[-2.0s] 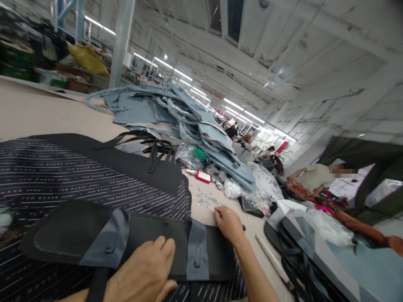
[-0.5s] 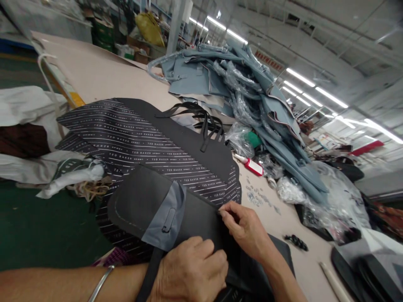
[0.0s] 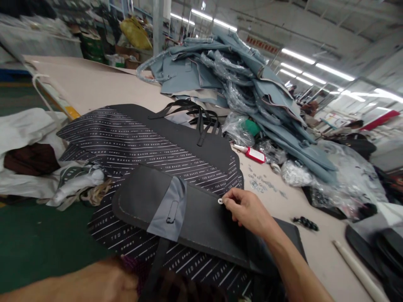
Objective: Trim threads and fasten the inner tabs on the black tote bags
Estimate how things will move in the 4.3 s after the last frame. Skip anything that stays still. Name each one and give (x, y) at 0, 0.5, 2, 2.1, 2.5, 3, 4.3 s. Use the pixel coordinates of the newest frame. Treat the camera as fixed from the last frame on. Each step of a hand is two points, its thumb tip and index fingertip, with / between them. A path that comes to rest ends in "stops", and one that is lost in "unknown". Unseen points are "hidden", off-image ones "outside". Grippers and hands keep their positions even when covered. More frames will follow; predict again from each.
black tote bag panel with grey tabs: (198, 220) (198, 220) (215, 230) (215, 232) (215, 233) (216, 236) (214, 232)
white-handled hand tool: (359, 270) (359, 270) (358, 267) (335, 253) (250, 202) (243, 200) (213, 177)
right hand: (225, 202)/(223, 204) (223, 202)/(224, 201) (346, 251)/(349, 255) unknown

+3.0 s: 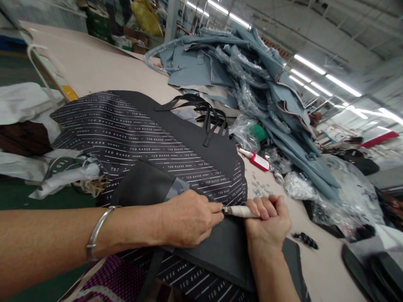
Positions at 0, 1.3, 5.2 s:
black tote bag panel with grey tabs: (214, 245) (209, 240) outside
white-handled hand tool: (249, 211) (223, 191) hidden
right hand: (278, 192)/(275, 201) (213, 159)/(213, 178) unknown

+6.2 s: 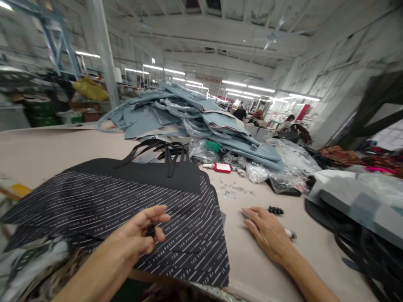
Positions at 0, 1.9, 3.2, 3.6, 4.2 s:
black tote bag panel with grey tabs: (135, 206) (135, 206) (135, 206) (142, 196) (143, 203)
white-handled hand tool: (280, 230) (267, 229) stops
small dark snap fastener: (150, 230) (190, 235) hidden hidden (214, 208)
left hand: (149, 232)/(156, 212) (178, 243)/(183, 248) unknown
right hand: (245, 220)/(241, 211) (191, 239)/(187, 240) unknown

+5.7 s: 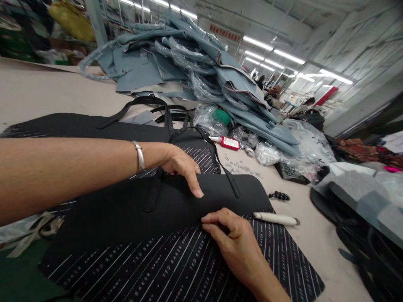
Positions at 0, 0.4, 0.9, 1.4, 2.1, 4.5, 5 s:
black tote bag panel with grey tabs: (179, 239) (178, 236) (178, 236) (174, 235) (173, 236) (200, 232) (203, 239)
white-handled hand tool: (276, 219) (276, 219) (276, 219) (276, 219) (276, 219) (249, 227) (246, 223)
left hand: (196, 203)/(196, 199) (198, 211)/(200, 208) (200, 210)/(200, 207) (203, 215)/(202, 214) (198, 214)/(200, 211) unknown
right hand: (207, 223)/(201, 225) (206, 220)/(217, 230) (208, 224)/(209, 232) (207, 223)/(212, 232) (208, 229)/(211, 234) (229, 222)/(228, 222) (222, 219)/(227, 222)

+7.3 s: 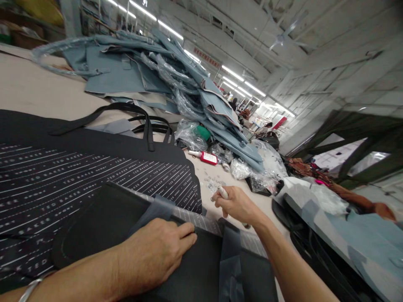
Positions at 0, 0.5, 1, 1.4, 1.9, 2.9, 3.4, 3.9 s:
black tote bag panel with grey tabs: (186, 260) (183, 264) (186, 261) (186, 263) (188, 271) (184, 267) (182, 265) (185, 269)
white-handled hand tool: (232, 206) (220, 231) (222, 232) (221, 231) (233, 230) (226, 230) (222, 237) (192, 204)
small silver washer: (213, 200) (198, 230) (197, 230) (196, 232) (197, 232) (196, 234) (195, 230) (195, 235)
right hand: (219, 202)/(214, 204) (209, 234)/(205, 238) (201, 231)/(201, 233) (201, 228)/(200, 230) (262, 201)/(246, 210) (249, 202)/(237, 210) (212, 222)/(201, 231) (174, 180)/(174, 195)

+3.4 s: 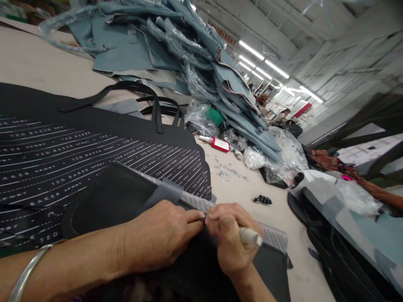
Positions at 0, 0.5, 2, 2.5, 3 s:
black tote bag panel with grey tabs: (189, 252) (192, 256) (355, 271) outside outside
white-handled hand tool: (236, 231) (201, 190) outside outside (360, 290)
small silver washer: (204, 217) (203, 222) (281, 216) hidden hidden
right hand: (225, 213)/(211, 221) (182, 164)/(182, 180) outside/(338, 283) outside (325, 272)/(308, 258)

